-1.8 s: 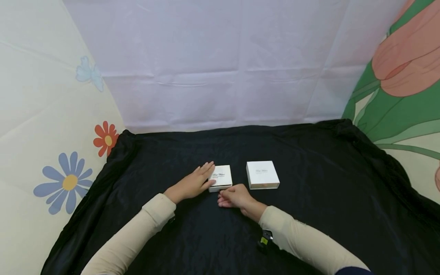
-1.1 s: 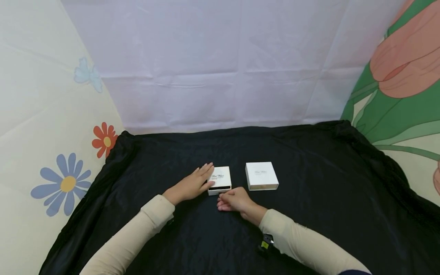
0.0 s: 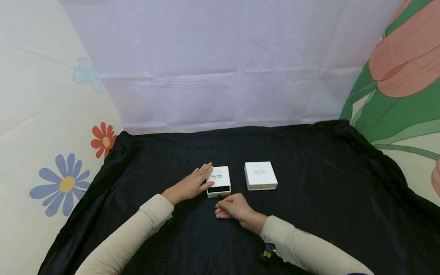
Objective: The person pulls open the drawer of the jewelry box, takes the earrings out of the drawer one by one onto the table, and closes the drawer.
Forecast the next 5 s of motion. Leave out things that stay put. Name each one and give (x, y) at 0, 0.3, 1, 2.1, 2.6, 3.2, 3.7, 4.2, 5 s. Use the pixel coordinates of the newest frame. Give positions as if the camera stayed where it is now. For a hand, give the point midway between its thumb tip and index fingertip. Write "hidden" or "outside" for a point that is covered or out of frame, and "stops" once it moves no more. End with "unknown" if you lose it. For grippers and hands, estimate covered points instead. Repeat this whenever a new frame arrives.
right hand: (218, 207) (217, 203) (218, 205) (219, 213) (219, 215) stops

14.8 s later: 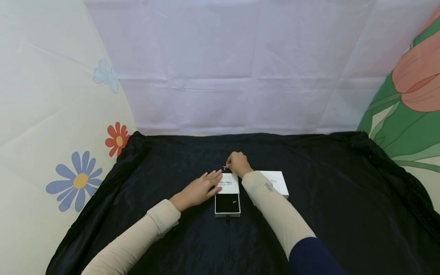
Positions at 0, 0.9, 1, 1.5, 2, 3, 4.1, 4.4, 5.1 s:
right hand: (228, 166) (230, 166) (230, 165) (235, 164) (237, 184) (237, 203) (239, 205) stops

